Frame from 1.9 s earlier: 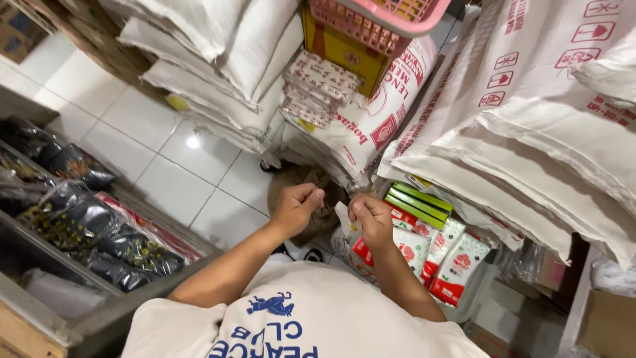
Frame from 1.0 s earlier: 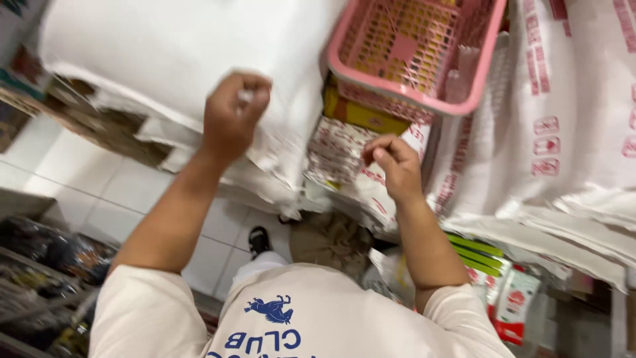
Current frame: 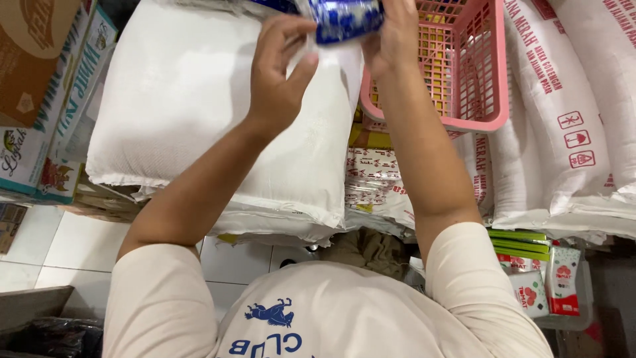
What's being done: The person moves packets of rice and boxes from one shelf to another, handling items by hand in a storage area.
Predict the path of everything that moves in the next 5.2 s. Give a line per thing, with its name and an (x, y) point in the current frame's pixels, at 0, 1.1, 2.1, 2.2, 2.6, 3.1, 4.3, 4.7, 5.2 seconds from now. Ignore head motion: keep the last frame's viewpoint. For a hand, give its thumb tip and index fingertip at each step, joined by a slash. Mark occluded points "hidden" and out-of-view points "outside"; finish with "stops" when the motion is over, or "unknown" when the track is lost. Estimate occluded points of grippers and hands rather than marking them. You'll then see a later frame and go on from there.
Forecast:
blue and white EXPO packet: (347, 18) (364, 172) (454, 260) (460, 263) (489, 303) (502, 299) (629, 320) outside outside
left hand: (313, 59)/(305, 28) (350, 205)/(351, 175) (404, 227)/(444, 225) (411, 238)/(449, 232) (443, 276)/(478, 269) (486, 278)/(485, 263) (630, 318)/(612, 279) outside outside
right hand: (390, 4)/outside (339, 218)/(358, 172) (417, 307)/(444, 267) (431, 309)/(460, 266) (482, 349)/(514, 306) (486, 326)/(538, 287) outside outside outside

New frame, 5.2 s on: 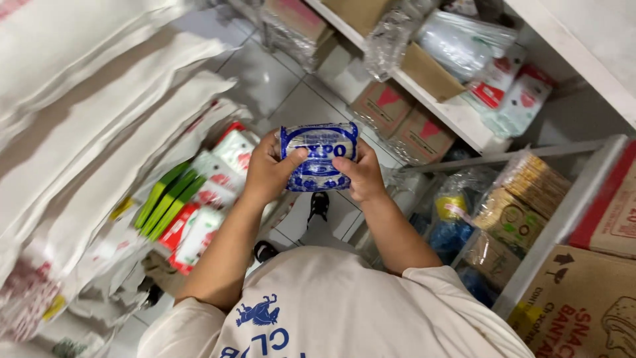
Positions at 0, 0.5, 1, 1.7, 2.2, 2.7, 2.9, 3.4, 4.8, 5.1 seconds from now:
blue and white EXPO packet: (318, 156) (477, 90) outside outside outside outside outside outside hidden hidden
left hand: (305, 151)/(299, 135) (464, 91)/(464, 77) outside outside outside outside outside (332, 115)/(340, 112) (69, 329)/(73, 316) (16, 353)/(22, 336)
right hand: (338, 160)/(334, 137) (501, 102)/(501, 78) outside outside outside outside (601, 28)/(604, 9) (442, 95)/(430, 95) (105, 256)/(101, 259) (69, 276)/(66, 279)

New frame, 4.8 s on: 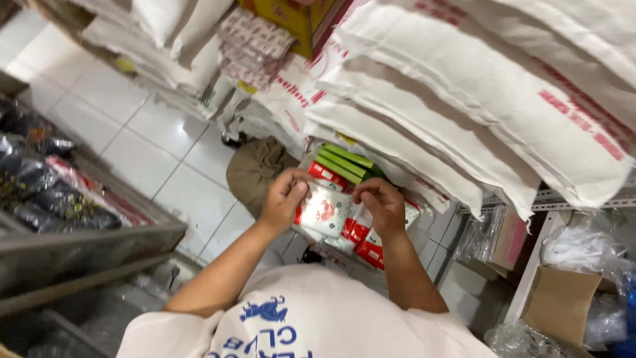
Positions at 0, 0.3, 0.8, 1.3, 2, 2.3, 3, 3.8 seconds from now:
blue and white EXPO packet: hidden hidden hidden hidden outside outside outside (228, 59)
left hand: (304, 185)/(310, 181) (282, 152)/(290, 149) (201, 93)/(212, 94) (155, 67)/(166, 66) outside unknown
right hand: (364, 195)/(359, 191) (341, 170)/(336, 167) (262, 127)/(258, 124) (224, 96)/(220, 96) outside outside outside (96, 10)/outside

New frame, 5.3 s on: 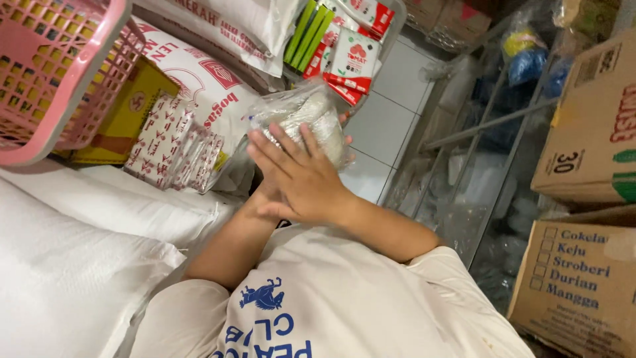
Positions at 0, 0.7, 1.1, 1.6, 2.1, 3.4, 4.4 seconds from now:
blue and white EXPO packet: (301, 127) (350, 103) (424, 29) outside outside outside outside
left hand: (251, 126)/(316, 106) (345, 106)/(327, 73) (412, 39)/(381, 0) outside outside outside unknown
right hand: (260, 211)/(257, 147) (381, 108)/(381, 58) (438, 25)/outside outside outside outside outside

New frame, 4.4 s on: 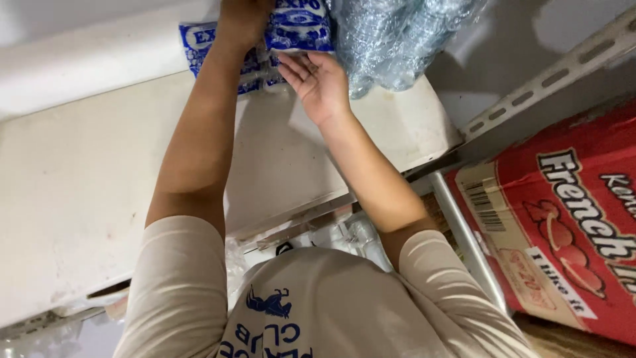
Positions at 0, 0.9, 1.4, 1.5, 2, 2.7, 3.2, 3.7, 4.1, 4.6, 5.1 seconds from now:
blue and white EXPO packet: (298, 22) (285, 21) (322, 75) (322, 75) (322, 75) hidden hidden hidden hidden hidden hidden
right hand: (313, 54)/(303, 51) (285, 50)/(293, 21) (318, 166)/(303, 142) (318, 178)/(303, 159) (272, 259)/(258, 257) outside outside outside outside outside outside

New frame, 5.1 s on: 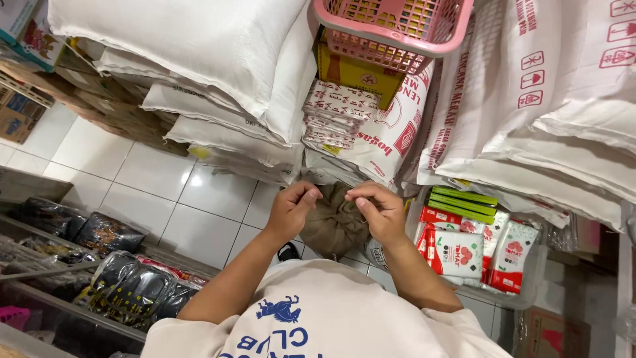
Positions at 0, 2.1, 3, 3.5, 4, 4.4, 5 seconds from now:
blue and white EXPO packet: hidden outside (248, 82) (237, 102) (241, 107) (279, 138) (327, 150)
left hand: (315, 191)/(319, 198) outside (235, 96)/(247, 70) (241, 132)/(252, 101) (234, 137)/(250, 102) (245, 131)/(256, 80) (306, 150)/(331, 147)

